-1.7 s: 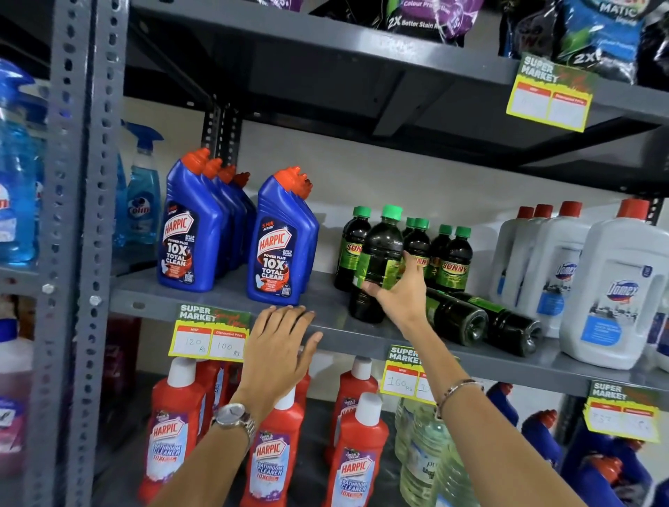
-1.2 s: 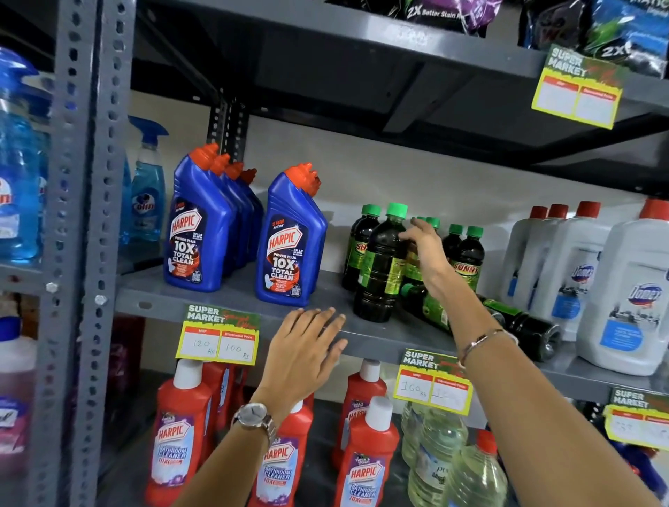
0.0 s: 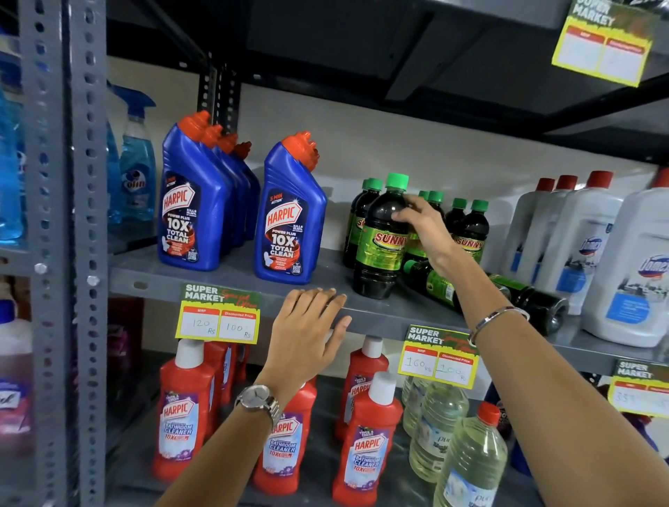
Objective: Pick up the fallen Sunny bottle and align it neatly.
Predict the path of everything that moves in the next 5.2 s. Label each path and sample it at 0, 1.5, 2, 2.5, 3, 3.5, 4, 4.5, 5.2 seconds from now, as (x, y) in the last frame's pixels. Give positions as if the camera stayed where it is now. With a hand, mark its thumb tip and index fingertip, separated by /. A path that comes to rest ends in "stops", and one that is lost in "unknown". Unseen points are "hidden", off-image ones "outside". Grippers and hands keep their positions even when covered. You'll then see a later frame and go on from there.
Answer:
dark Sunny bottle with green cap: (434, 283) (473, 255) stops
dark Sunny bottle with green cap: (528, 304) (528, 304) (528, 304) (528, 304) (528, 304) (528, 304) (528, 304) (530, 304) (553, 271)
left hand: (345, 314)/(337, 298) (425, 322)/(416, 310) (426, 326)/(416, 312) (423, 324)/(415, 310) (424, 325)/(416, 311) (423, 325)/(415, 312) (424, 325)/(417, 313) (492, 342)/(486, 323) (494, 341)/(485, 323)
right hand: (391, 214)/(395, 197) (458, 248)/(478, 234) (477, 224)/(474, 205) (474, 223)/(478, 206) (477, 233)/(480, 213) (475, 231)/(472, 213) (473, 231)/(476, 211) (487, 287)/(494, 284) (535, 259)/(564, 238)

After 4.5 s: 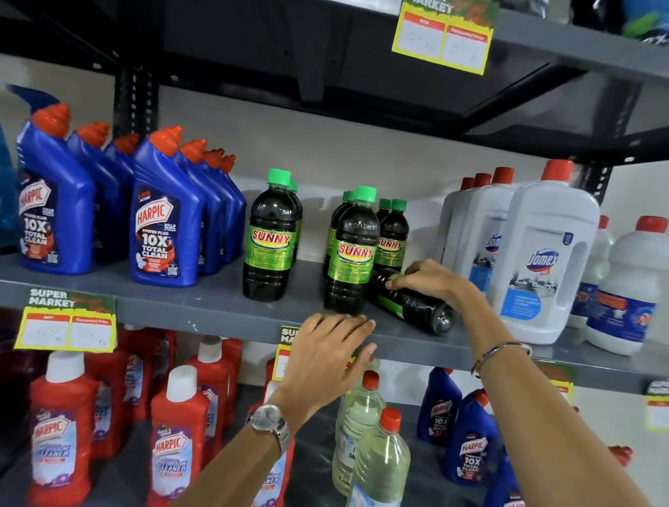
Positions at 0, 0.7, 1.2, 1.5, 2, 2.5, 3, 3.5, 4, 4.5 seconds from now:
dark Sunny bottle with green cap: (412, 301) (428, 266) (426, 266) (427, 266) (424, 266) (424, 266) (415, 260) stops
left hand: (373, 342)/(371, 323) (373, 341)/(371, 323) (374, 343)/(370, 326) (373, 344)/(370, 326) (373, 344)/(370, 326) (366, 312)/(340, 274) (362, 305)/(344, 269) (361, 306)/(340, 269) (283, 274)/(226, 225) (281, 287)/(258, 243)
right hand: (385, 286)/(399, 283) (421, 255)/(458, 233) (423, 222)/(442, 213) (423, 226)/(439, 216) (427, 231)/(435, 221) (400, 314)/(416, 283) (393, 304)/(407, 280) (395, 307)/(416, 281) (336, 307)/(372, 272) (318, 292)/(352, 269)

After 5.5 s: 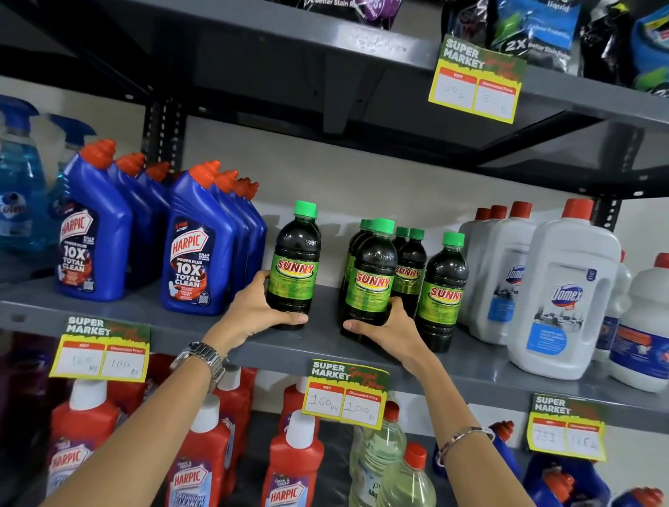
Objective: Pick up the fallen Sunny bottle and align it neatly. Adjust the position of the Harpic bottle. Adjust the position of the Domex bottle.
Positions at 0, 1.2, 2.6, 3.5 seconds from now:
blue Harpic bottle with orange cap: (198, 244) (193, 243) (234, 255) hidden
left hand: (307, 318)/(281, 273) (126, 273)/(45, 226) (563, 355)/(534, 303) (557, 356)/(533, 291)
right hand: (345, 323)/(376, 299) (186, 297)/(234, 273) (663, 358)/outside (631, 370)/(666, 361)

